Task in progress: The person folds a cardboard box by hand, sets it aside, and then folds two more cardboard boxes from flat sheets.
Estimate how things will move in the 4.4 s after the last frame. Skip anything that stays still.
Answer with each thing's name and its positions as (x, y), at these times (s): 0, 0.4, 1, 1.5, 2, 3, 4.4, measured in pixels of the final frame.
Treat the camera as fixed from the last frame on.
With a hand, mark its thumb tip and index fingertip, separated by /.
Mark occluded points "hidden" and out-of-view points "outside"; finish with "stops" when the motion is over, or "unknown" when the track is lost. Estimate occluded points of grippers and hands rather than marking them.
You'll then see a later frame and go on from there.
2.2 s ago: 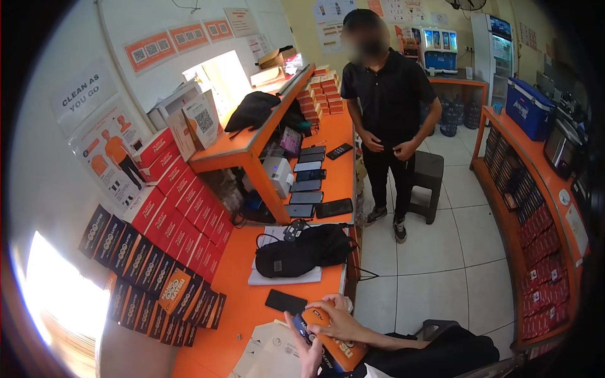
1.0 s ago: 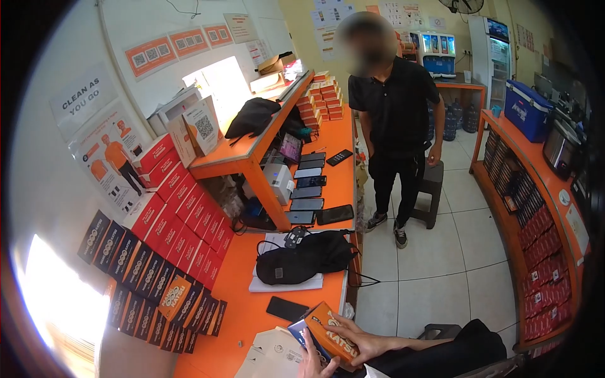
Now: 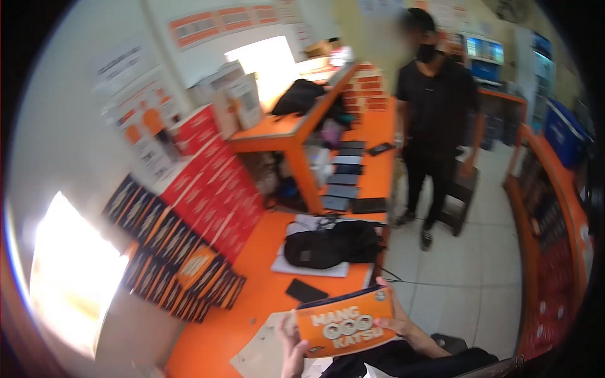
orange and navy cardboard box: (345, 323) (273, 312) (123, 251) stops
orange and navy cardboard box: (265, 350) (265, 350) (265, 350) (265, 350) (265, 350) (248, 376) outside
left hand: (308, 340)/(284, 314) (250, 339)/(237, 333) (108, 267)/(108, 275) (229, 360)/(222, 351) outside/(260, 372) outside outside
right hand: (375, 322)/(382, 279) (350, 283)/(345, 276) (294, 377)/(290, 372) outside outside outside outside

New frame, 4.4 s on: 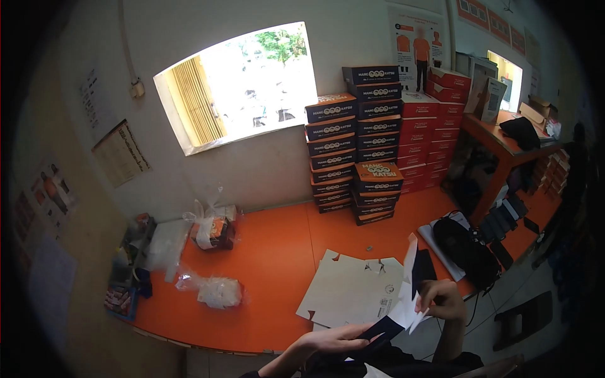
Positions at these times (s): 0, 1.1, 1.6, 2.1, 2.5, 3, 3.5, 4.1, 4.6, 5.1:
orange and navy cardboard box: (402, 301) (392, 300) (394, 301) (395, 302) (394, 302) (391, 303) (391, 290) (392, 293) (387, 296) (366, 292)
left hand: (368, 340)/(378, 333) (363, 335)/(366, 337) (365, 336)/(375, 330) (366, 335)/(374, 334) (367, 335)/(373, 335) (366, 328)/(374, 327) (362, 320)/(370, 317) (362, 319)/(371, 315) (359, 321)/(370, 315) (357, 320)/(366, 312)
right hand: (417, 315)/(422, 309) (403, 307)/(407, 298) (406, 304)/(409, 295) (407, 303)/(410, 294) (407, 303)/(410, 294) (406, 294)/(408, 288) (407, 291)/(406, 284) (403, 293)/(401, 286) (389, 297)/(391, 284) (371, 307)/(364, 303)

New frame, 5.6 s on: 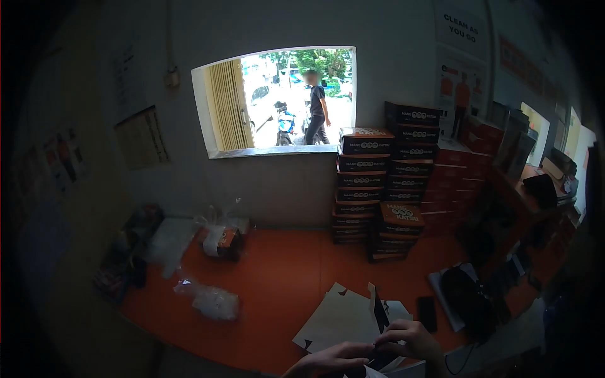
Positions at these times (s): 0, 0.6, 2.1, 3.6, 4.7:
orange and navy cardboard box: (380, 335) (374, 338) (339, 325) (346, 327) (354, 312)
left hand: (365, 359)/(375, 353) (369, 353)/(379, 348) (337, 323)/(332, 307) (341, 351)/(341, 346) (359, 324)/(352, 309)
right hand: (380, 347)/(377, 343) (372, 349)/(370, 344) (362, 370)/(362, 360) (394, 310)/(387, 310) (395, 323)/(397, 318)

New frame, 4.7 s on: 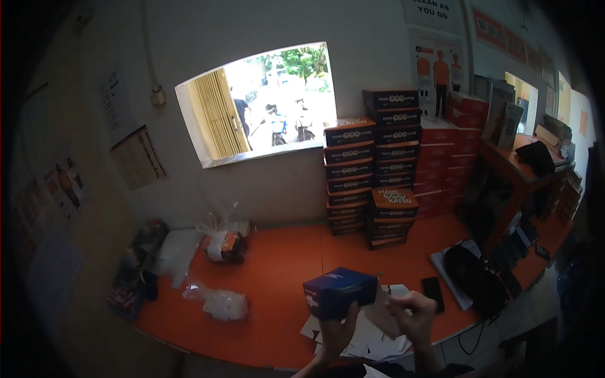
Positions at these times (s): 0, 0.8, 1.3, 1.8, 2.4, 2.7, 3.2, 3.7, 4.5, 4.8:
orange and navy cardboard box: (346, 296) (359, 342) (351, 322) (366, 333) (361, 316) (350, 304) (376, 338) (354, 304) (343, 117) (349, 115)
left hand: (353, 308)/(344, 293) (326, 357)/(352, 303) (350, 348)/(349, 301) (357, 325)/(338, 285) (342, 308)/(374, 309) (338, 314)/(360, 306) (374, 336)/(369, 308) (358, 326)/(318, 304) (281, 283)/(262, 255) (257, 288)/(235, 287)
right hand: (388, 303)/(389, 299) (396, 337)/(395, 327) (384, 323)/(374, 317) (371, 328)/(352, 307) (370, 332)/(374, 301) (376, 320)/(377, 301) (373, 332)/(384, 305) (359, 342)/(379, 303) (344, 116)/(331, 101) (341, 288)/(334, 274)

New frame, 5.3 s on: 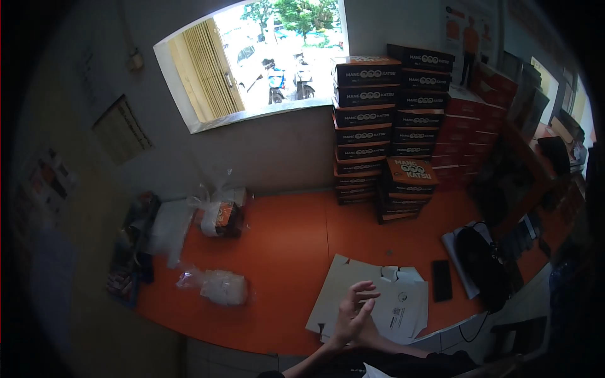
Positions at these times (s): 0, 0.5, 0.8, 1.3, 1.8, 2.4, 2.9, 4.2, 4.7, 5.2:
orange and navy cardboard box: (373, 298) (369, 317) (392, 334) (367, 311) (303, 314) (363, 314) (356, 338) (317, 303) (369, 312) (353, 307)
left hand: (369, 300)/(366, 282) (374, 342)/(379, 324) (380, 362)/(384, 351) (373, 330)/(375, 309) (354, 314)/(351, 296) (356, 368)/(368, 328) (364, 358)/(364, 352) (369, 324)/(364, 315) (366, 371)/(376, 348) (363, 357)/(353, 307)
right hand: (344, 336)/(346, 310) (400, 328)/(394, 326) (408, 344)/(400, 324) (395, 355)/(380, 356) (381, 332)/(380, 329) (407, 290)/(402, 282) (400, 343)/(393, 335) (379, 334)/(381, 328) (404, 334)/(416, 314) (387, 338)/(378, 316)

